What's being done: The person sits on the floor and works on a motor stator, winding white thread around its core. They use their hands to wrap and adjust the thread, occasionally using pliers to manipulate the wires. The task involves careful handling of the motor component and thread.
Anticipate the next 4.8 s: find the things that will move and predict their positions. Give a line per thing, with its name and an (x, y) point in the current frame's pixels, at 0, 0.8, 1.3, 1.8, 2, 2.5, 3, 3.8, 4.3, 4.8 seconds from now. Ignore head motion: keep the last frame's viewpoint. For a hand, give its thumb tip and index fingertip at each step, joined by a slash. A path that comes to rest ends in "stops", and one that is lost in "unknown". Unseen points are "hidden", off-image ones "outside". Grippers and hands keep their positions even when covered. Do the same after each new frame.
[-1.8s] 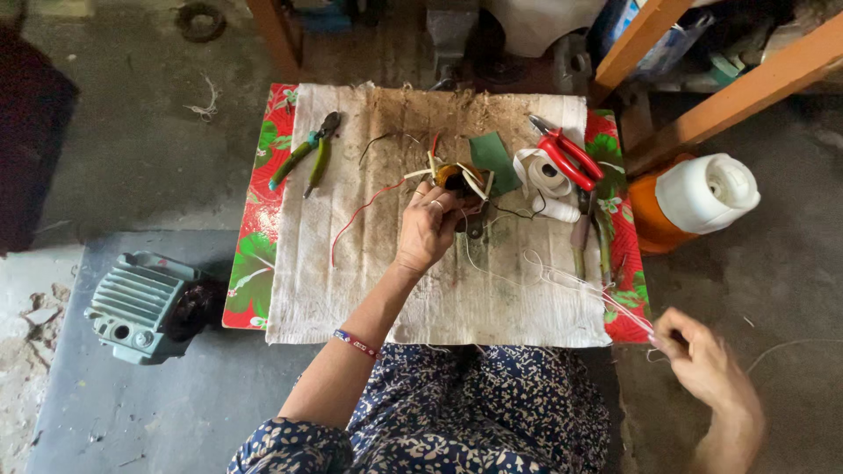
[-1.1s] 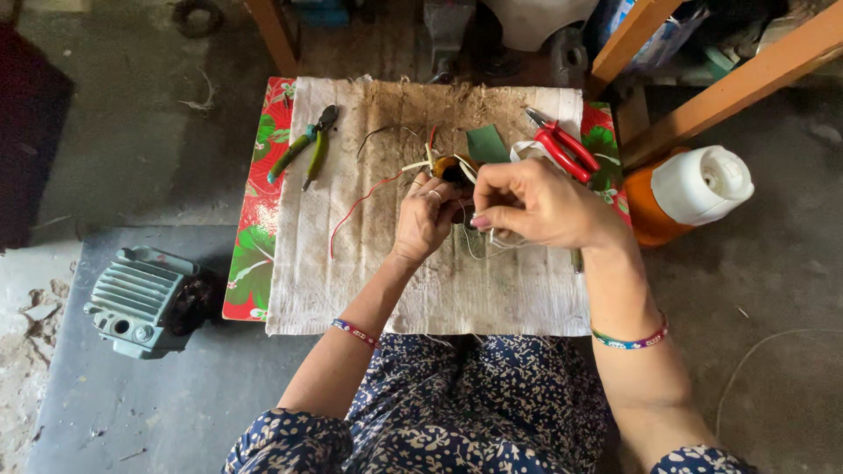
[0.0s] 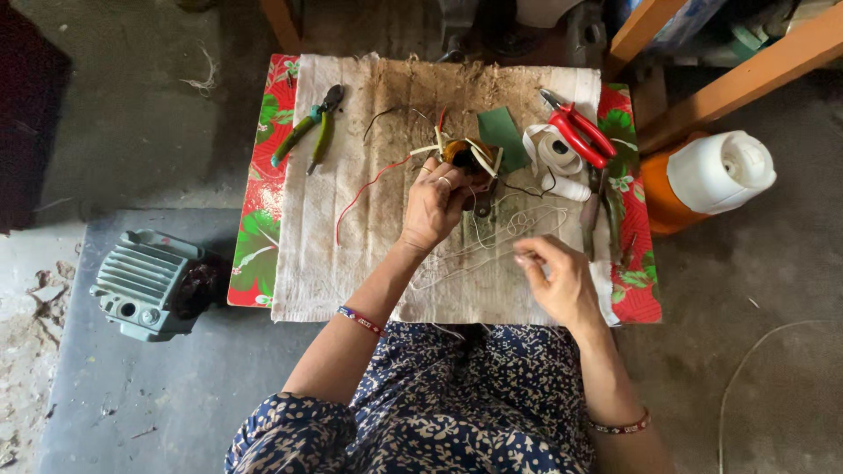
white thread: (487, 245) (495, 232) (520, 243) (572, 239) (560, 223) (554, 228) (550, 227) (545, 230) (544, 232) (550, 234)
right hand: (522, 259)/(517, 245) (481, 285)/(480, 277) (584, 313)/(593, 306) (535, 217)/(536, 218) (509, 216)/(510, 221) (493, 210)/(484, 212) (476, 202)/(470, 204) (465, 217)/(461, 205) (464, 219)/(458, 208) (495, 219)/(498, 200)

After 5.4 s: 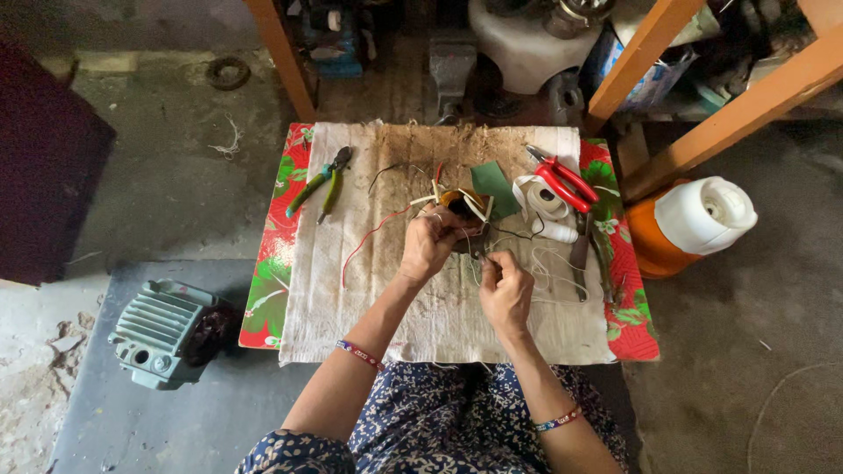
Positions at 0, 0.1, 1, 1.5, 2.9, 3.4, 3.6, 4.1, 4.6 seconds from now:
white thread: (543, 270) (542, 269) (541, 271) (540, 272) (545, 272) (542, 270) (542, 269) (538, 263) (526, 270)
right hand: (487, 260)/(489, 259) (486, 259)/(488, 258) (487, 256)/(489, 254) (486, 250)/(485, 244) (492, 262)/(507, 244) (492, 257)/(493, 251) (489, 254)/(489, 248) (476, 247)/(482, 238) (478, 212)/(463, 202)

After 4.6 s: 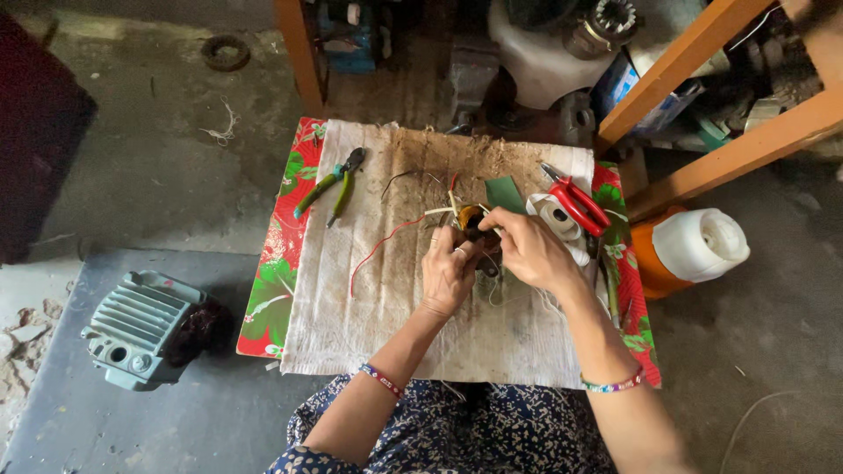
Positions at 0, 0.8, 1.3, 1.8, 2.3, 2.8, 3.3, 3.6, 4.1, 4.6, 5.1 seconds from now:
white thread: (545, 298) (545, 288) (539, 275) (608, 294) (519, 273) (503, 273) (494, 272) (494, 273) (485, 280) (489, 276) (497, 281)
right hand: (501, 234)/(485, 222) (489, 234)/(489, 238) (549, 215)/(535, 203) (831, 360)/outside (550, 277)/(559, 251) (522, 259)/(532, 237) (497, 266)/(510, 248) (498, 269)/(514, 253) (490, 279)/(483, 270) (484, 305)/(478, 282) (508, 295)/(500, 278)

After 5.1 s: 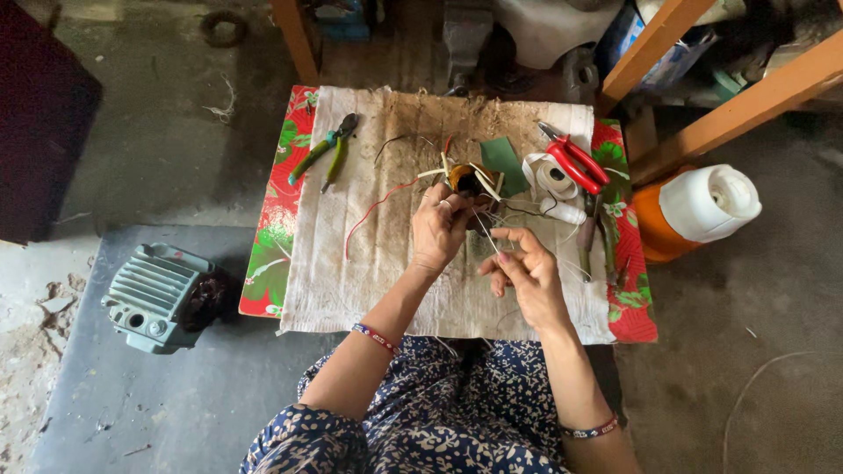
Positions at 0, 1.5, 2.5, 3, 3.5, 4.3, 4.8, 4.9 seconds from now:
white thread: (491, 240) (590, 229) (543, 257) (550, 249) (572, 285) (550, 256) (576, 251) (626, 259)
right hand: (503, 253)/(495, 237) outside (565, 279)/(576, 261) (591, 273)/(595, 271) (744, 381)/(747, 370) (562, 299)/(575, 279) (642, 288)/(643, 284) (766, 317)/(763, 315)

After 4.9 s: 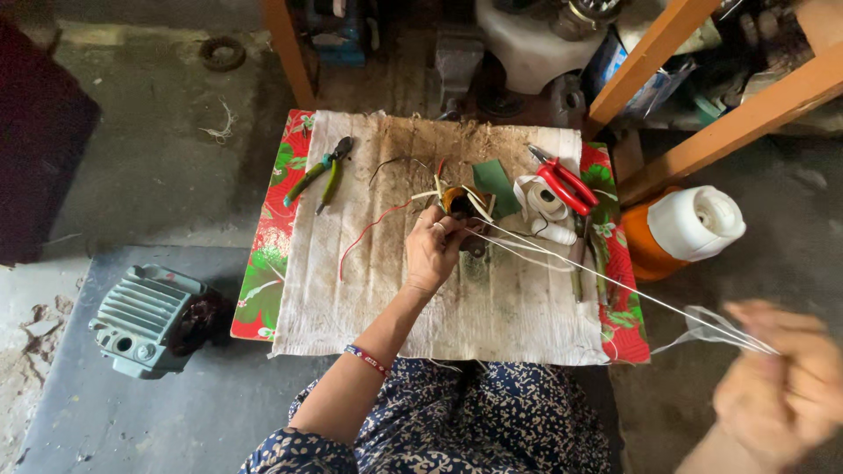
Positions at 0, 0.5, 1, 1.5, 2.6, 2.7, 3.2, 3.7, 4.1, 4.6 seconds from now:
white thread: (619, 286) (640, 279) (485, 257) (548, 259) (510, 307) (521, 298) (536, 284) (569, 263) (568, 287) (590, 302)
right hand: (753, 343)/(750, 341) (794, 325)/(777, 329) (486, 211)/(490, 211) (573, 271)/(589, 274) (521, 327)/(527, 329) (531, 320)/(538, 322) (550, 305)/(559, 306) (603, 280)/(611, 279) (625, 283)/(636, 283) (486, 265)/(498, 246)

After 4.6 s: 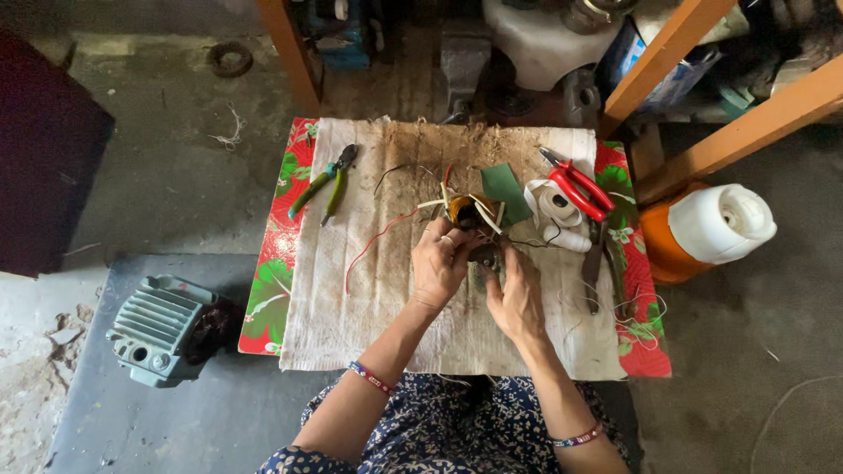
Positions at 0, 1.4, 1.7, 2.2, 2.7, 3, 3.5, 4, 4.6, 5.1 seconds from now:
white thread: (599, 305) (592, 288) (597, 286) (605, 293) (603, 294) (608, 300) (607, 289) (615, 307) (609, 299) (574, 303)
left hand: (475, 242)/(470, 236) (474, 240)/(472, 236) (471, 242)/(473, 231) (470, 254)/(474, 242) (486, 255)/(474, 243) (480, 253)/(478, 241) (491, 250)/(471, 237) (474, 248)/(480, 237) (468, 255)/(478, 242) (466, 259)/(476, 244)
right hand: (490, 268)/(503, 248) (501, 190)/(502, 201) (482, 185)/(489, 197) (480, 192)/(488, 203) (478, 192)/(488, 203) (489, 200)/(498, 210) (488, 201)/(497, 212) (485, 200)/(497, 212) (490, 206)/(497, 216) (468, 285)/(474, 294)

